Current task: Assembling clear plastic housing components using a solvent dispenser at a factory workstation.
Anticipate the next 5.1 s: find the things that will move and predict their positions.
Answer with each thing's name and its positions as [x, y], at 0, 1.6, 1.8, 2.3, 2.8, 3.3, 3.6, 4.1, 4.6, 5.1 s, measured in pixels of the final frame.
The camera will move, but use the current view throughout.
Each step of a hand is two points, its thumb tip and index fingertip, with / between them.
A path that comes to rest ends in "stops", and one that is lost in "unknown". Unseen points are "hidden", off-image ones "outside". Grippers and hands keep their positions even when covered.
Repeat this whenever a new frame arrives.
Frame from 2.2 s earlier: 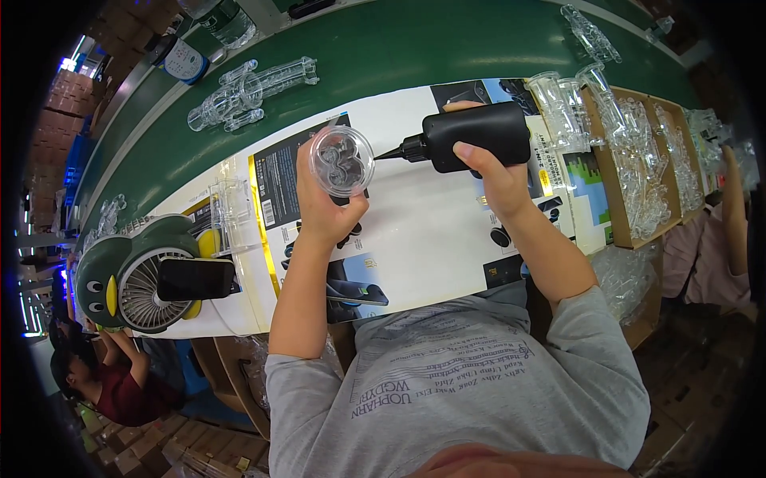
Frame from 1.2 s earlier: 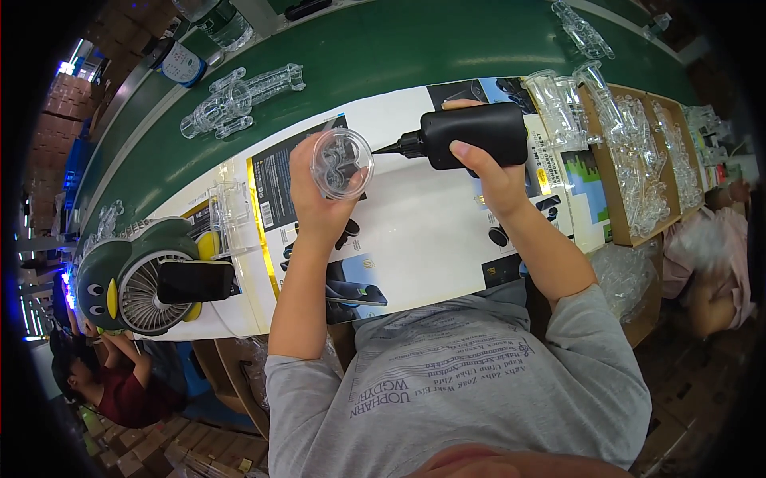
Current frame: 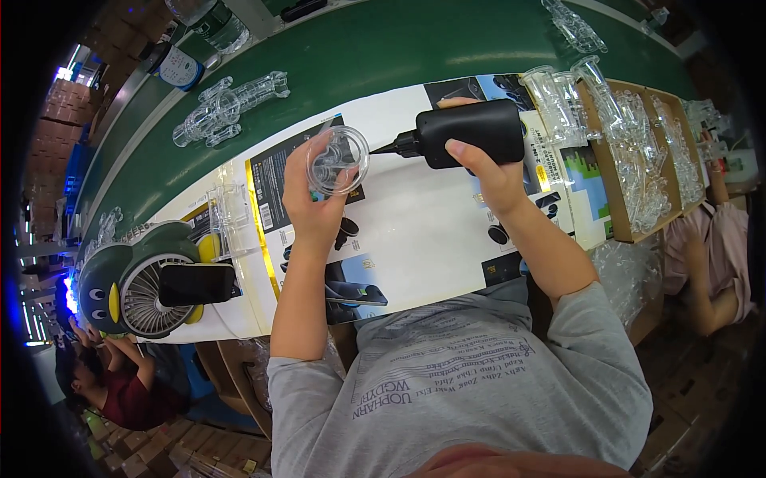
black solvent dispenser bottle: [466, 134] [468, 130] [470, 131] [474, 125] [477, 125] [478, 123] [477, 124] [482, 115] [456, 99] [430, 114]
clear plastic flanged tube: [337, 161] [336, 153] [337, 156] [345, 159] [352, 163] [354, 164] [352, 162] [347, 157] [334, 154] [332, 145]
left hand: [352, 166]/[326, 139] [325, 158]/[311, 130] [324, 161]/[312, 130] [325, 167]/[322, 133] [328, 170]/[330, 133] [326, 174]/[332, 134] [332, 167]/[329, 133] [336, 163]/[327, 135] [321, 157]/[310, 129] [320, 150]/[303, 127]
right hand: [454, 147]/[448, 109] [454, 141]/[452, 106] [455, 141]/[452, 107] [464, 136]/[457, 101] [467, 135]/[459, 100] [467, 134]/[459, 98] [466, 135]/[459, 99] [468, 120]/[471, 83] [443, 111]/[449, 76] [451, 119]/[436, 89]

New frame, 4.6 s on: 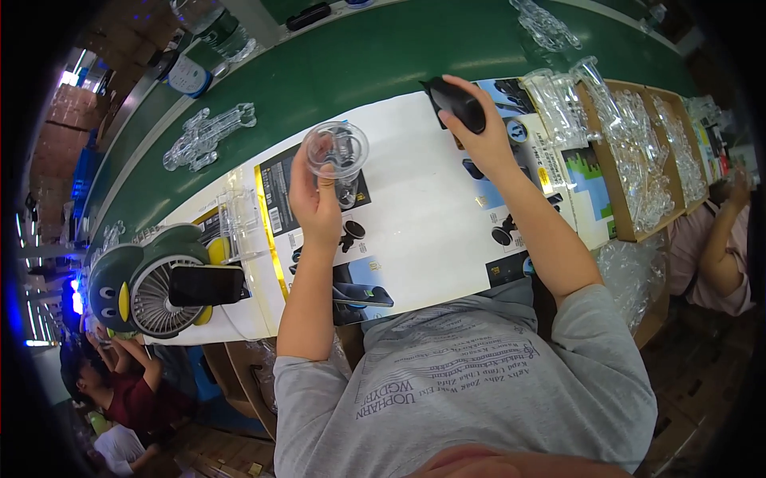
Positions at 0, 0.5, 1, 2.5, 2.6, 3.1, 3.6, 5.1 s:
black solvent dispenser bottle: [457, 104] [433, 120] stops
clear plastic flanged tube: [340, 159] [338, 151] [380, 159] [504, 23] [536, 13] [539, 10] [444, 75] [390, 161]
clear plastic housing with side tubes: [546, 26] [546, 26] [546, 26] [546, 26] [546, 26] [524, 19] [372, 70] [289, 159]
left hand: [328, 162]/[316, 136] [327, 156]/[310, 133] [350, 160]/[336, 126] [311, 152]/[321, 146] [310, 152]/[321, 146] [316, 151]/[327, 147] [327, 150]/[348, 134] [254, 159]/[266, 141]
right hand: [445, 116]/[450, 82] [453, 124]/[438, 95] [418, 175]/[405, 141] [504, 25]/[496, 27] [523, 11]/[518, 18] [514, 2]/[517, 10] [442, 87]/[429, 81] [402, 187]/[402, 140]

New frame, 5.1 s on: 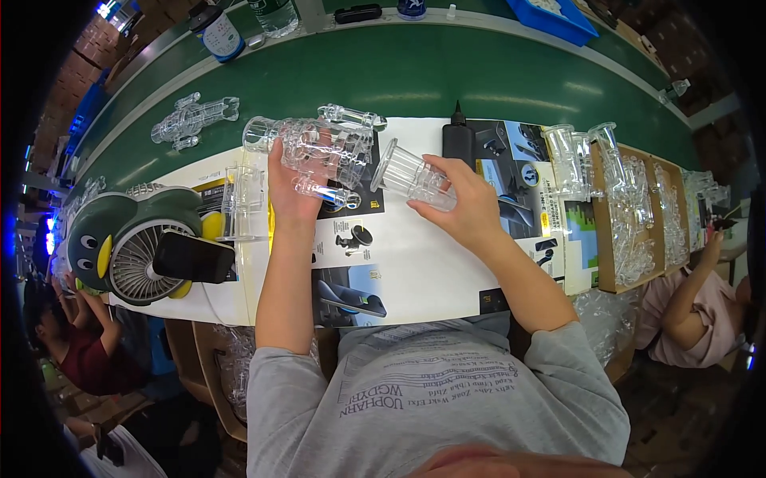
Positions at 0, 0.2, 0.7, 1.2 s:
left hand: [276, 141]/[293, 126] [283, 141]/[298, 126] [291, 142]/[306, 125] [294, 141]/[310, 129]

